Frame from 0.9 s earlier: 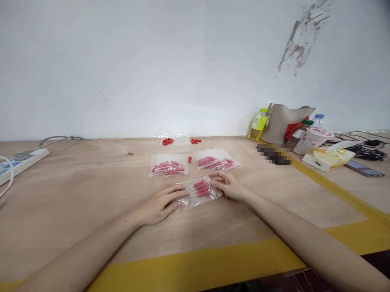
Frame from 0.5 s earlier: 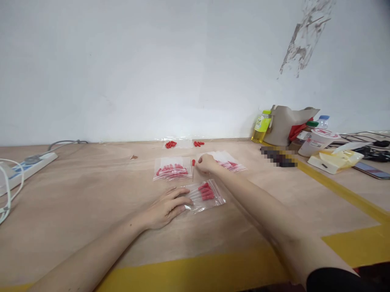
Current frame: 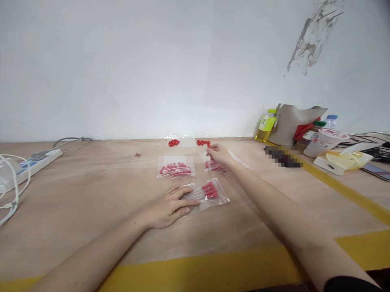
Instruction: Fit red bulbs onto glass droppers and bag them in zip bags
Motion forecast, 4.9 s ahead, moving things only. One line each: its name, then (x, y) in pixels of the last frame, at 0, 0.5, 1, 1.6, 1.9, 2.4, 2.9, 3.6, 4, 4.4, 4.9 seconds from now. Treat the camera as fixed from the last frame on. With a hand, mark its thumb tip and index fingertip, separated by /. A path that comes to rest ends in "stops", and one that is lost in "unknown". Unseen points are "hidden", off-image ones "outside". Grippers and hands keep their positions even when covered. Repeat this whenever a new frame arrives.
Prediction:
clear zip bag of droppers: (206, 194) (206, 192) (204, 192) (204, 194) (204, 193) (204, 193) (203, 194) (204, 197) (188, 178) (187, 176) (189, 166)
glass dropper with red bulb: (209, 152) (234, 179) (222, 192) (219, 195) hidden hidden hidden hidden hidden hidden hidden
stack of bagged droppers: (175, 167) (175, 167) (175, 167) (175, 167) (175, 167) (175, 167) (175, 167) (174, 165) (146, 170) stops
left hand: (189, 209)/(200, 203) (190, 209)/(199, 201) (190, 207)/(197, 189) (191, 207)/(197, 190) (192, 211)/(197, 190) (193, 212)/(198, 191) (193, 212)/(198, 191) (193, 173)/(192, 169) (164, 175)/(167, 170) (189, 193)/(193, 180) (177, 176)/(182, 175)
right hand: (209, 151)/(208, 152) (232, 174)/(238, 172) (227, 194)/(223, 188) (224, 189)/(223, 187) (218, 194)/(223, 191) (219, 186)/(225, 187) (219, 190)/(225, 190) (216, 192)/(224, 194) (197, 186)/(197, 185) (210, 181)/(203, 176) (201, 177)/(200, 176)

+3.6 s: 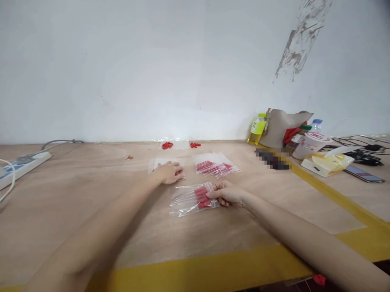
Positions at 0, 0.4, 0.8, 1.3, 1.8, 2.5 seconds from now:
clear zip bag of droppers: (194, 200) (179, 181) (178, 179) (180, 169) stops
stack of bagged droppers: (166, 168) (137, 173) stops
left hand: (185, 176)/(185, 172) (155, 178)/(159, 173) (180, 196)/(184, 183) (168, 179)/(174, 178) (171, 178)/(173, 178) (170, 178)/(171, 180)
right hand: (206, 195)/(213, 197) (187, 189)/(187, 188) (201, 184)/(194, 179) (192, 180)/(192, 178) (193, 175)/(195, 179) (195, 173)/(196, 178)

